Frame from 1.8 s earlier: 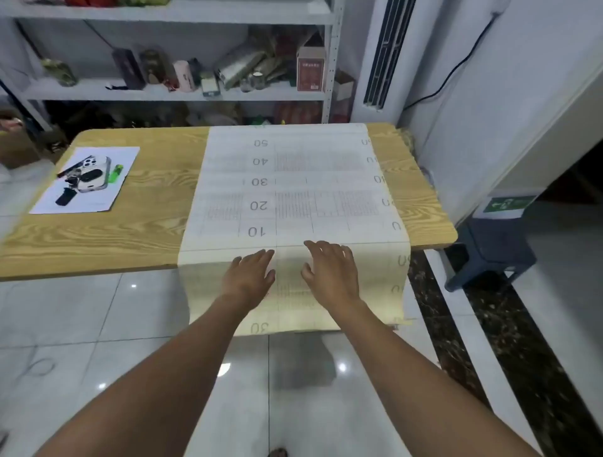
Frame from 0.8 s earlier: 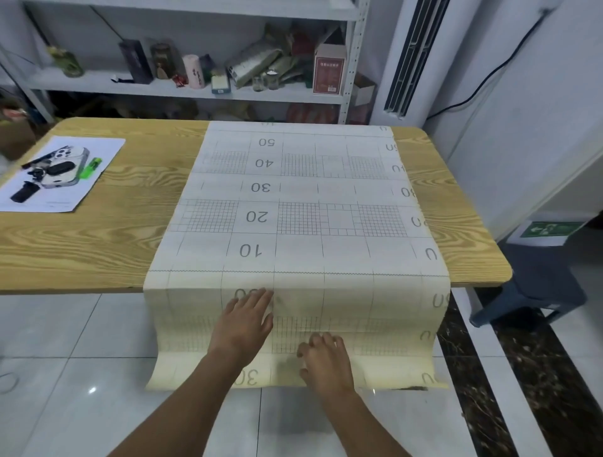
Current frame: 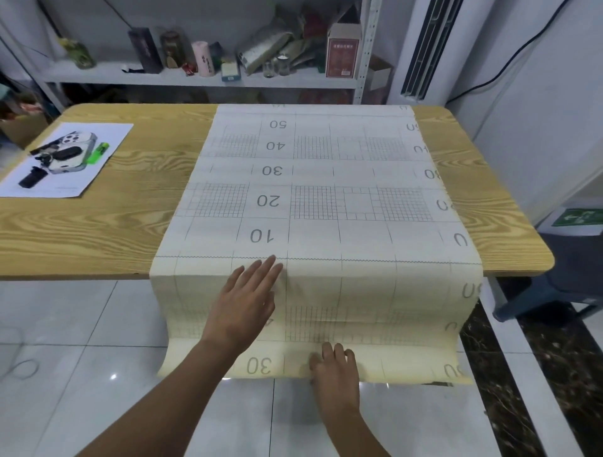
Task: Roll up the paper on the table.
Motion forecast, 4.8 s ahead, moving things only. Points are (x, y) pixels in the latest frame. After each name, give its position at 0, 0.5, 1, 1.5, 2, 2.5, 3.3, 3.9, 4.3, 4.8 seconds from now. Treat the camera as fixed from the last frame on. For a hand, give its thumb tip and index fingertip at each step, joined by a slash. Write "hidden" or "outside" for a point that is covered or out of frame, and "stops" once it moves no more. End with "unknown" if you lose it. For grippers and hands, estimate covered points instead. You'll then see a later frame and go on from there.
grid-printed paper sheet: (316, 241) (318, 241) (320, 239) (326, 229) (310, 205) (289, 179) (297, 154) (310, 155) (314, 151) (319, 129)
left hand: (268, 292)/(273, 267) (272, 292)/(277, 266) (281, 284)/(283, 258) (296, 286)/(300, 243) (272, 270)/(273, 270) (258, 241)/(252, 253) (276, 221)/(270, 232) (270, 248)/(265, 247) (273, 247)/(272, 245) (284, 225)/(283, 230)
right hand: (312, 421)/(317, 386) (300, 393)/(300, 384) (305, 387)/(306, 380) (321, 332)/(322, 330) (323, 288)/(323, 296) (295, 260)/(310, 255) (308, 220)/(319, 196) (308, 232)/(320, 203) (313, 222)/(323, 195) (310, 199)/(308, 194)

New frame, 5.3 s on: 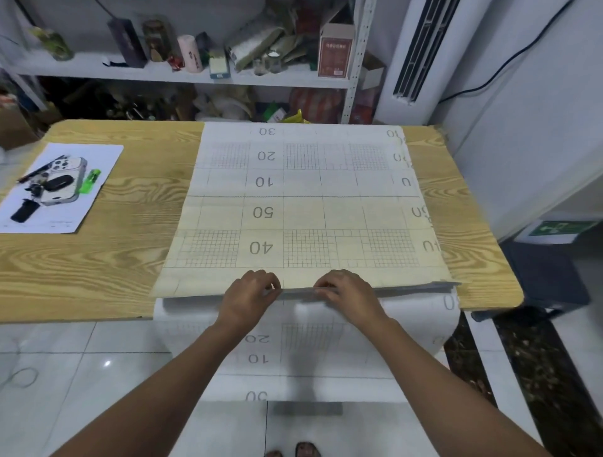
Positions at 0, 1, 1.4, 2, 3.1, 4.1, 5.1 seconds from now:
left hand: (279, 285)/(279, 288) (264, 326)/(288, 294) (264, 330)/(286, 296) (261, 330)/(287, 301) (287, 287)/(288, 290) (283, 294)/(287, 282) (266, 308)/(279, 294)
right hand: (316, 288)/(315, 289) (319, 291)/(317, 292) (318, 292)/(320, 291) (338, 282)/(340, 288) (334, 289)/(338, 280) (337, 284)/(336, 286) (333, 287)/(341, 290)

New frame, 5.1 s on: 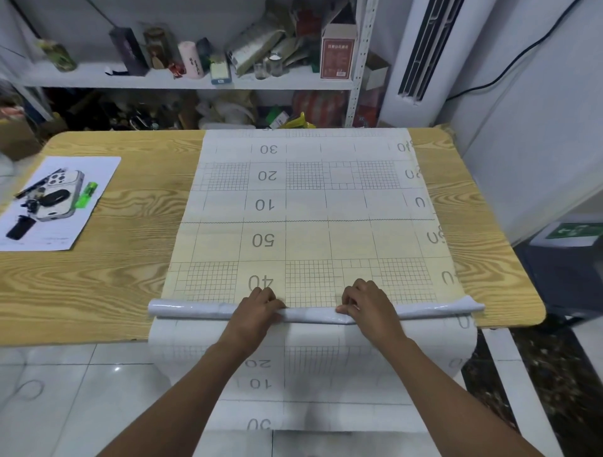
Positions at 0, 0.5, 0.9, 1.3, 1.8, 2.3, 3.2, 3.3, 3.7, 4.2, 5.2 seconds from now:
left hand: (267, 328)/(279, 313) (265, 318)/(277, 306) (277, 311)/(281, 300) (270, 317)/(276, 303) (268, 305)/(277, 297) (269, 315)/(275, 295) (262, 313)/(274, 298) (259, 311)/(274, 299) (262, 309)/(275, 298) (267, 317)/(274, 287) (260, 317)/(268, 303)
right hand: (337, 305)/(345, 308) (327, 321)/(336, 301) (329, 311)/(339, 306) (327, 307)/(338, 309) (327, 314)/(335, 303) (330, 310)/(339, 304) (333, 306)/(334, 297) (334, 308)/(334, 295) (335, 320)/(343, 300) (332, 310)/(340, 298) (331, 312)/(337, 297)

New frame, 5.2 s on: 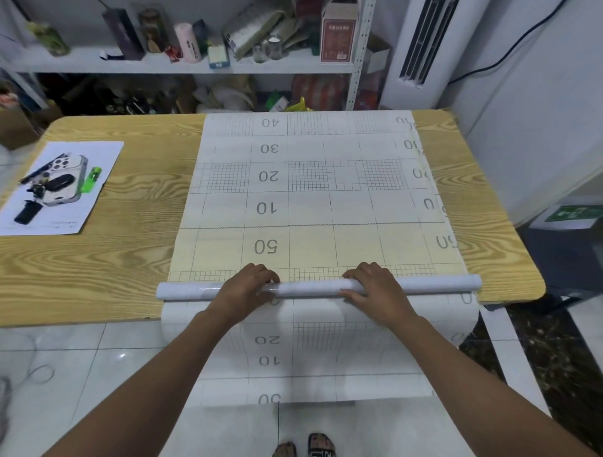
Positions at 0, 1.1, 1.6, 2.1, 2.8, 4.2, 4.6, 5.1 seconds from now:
left hand: (269, 295)/(276, 281) (265, 306)/(266, 280) (258, 290)/(260, 281) (258, 295)/(260, 275) (257, 302)/(257, 280) (253, 287)/(258, 264) (254, 295)/(260, 273) (244, 289)/(260, 270)
right hand: (339, 289)/(343, 275) (344, 291)/(347, 276) (347, 291)/(352, 275) (348, 294)/(353, 273) (350, 283)/(355, 271) (351, 275)/(352, 267) (351, 273)/(351, 259) (346, 288)/(350, 264)

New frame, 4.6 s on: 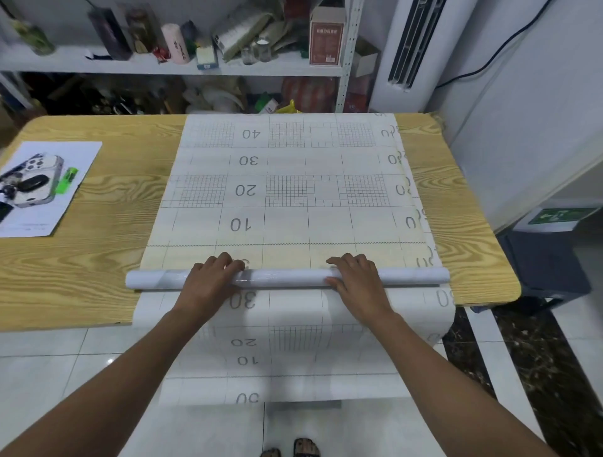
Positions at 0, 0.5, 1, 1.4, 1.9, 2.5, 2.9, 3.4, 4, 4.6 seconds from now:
left hand: (230, 299)/(236, 276) (219, 293)/(237, 274) (224, 292)/(242, 270) (216, 304)/(239, 264) (225, 280)/(239, 256) (231, 278)/(240, 270) (233, 278)/(240, 270) (234, 285)/(239, 267) (222, 302)/(237, 276) (221, 294)/(236, 275)
right hand: (328, 275)/(329, 262) (323, 291)/(328, 267) (326, 288)/(329, 271) (326, 286)/(329, 272) (327, 277)/(327, 262) (323, 287)/(330, 267) (323, 287)/(328, 262) (325, 283)/(330, 270) (326, 279)/(330, 270) (321, 289)/(330, 265)

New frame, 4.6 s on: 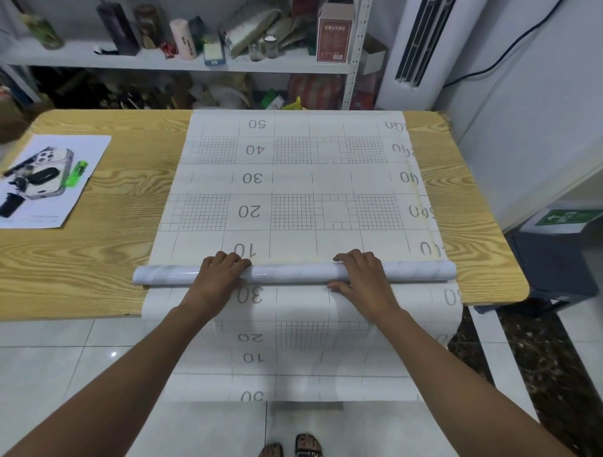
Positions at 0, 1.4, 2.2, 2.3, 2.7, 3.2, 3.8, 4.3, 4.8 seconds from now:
left hand: (229, 289)/(244, 269) (223, 296)/(243, 265) (234, 275)/(249, 261) (234, 277)/(247, 263) (238, 273)/(250, 254) (255, 291)/(255, 262) (247, 289)/(255, 268) (244, 282)/(254, 268) (243, 278)/(251, 262)

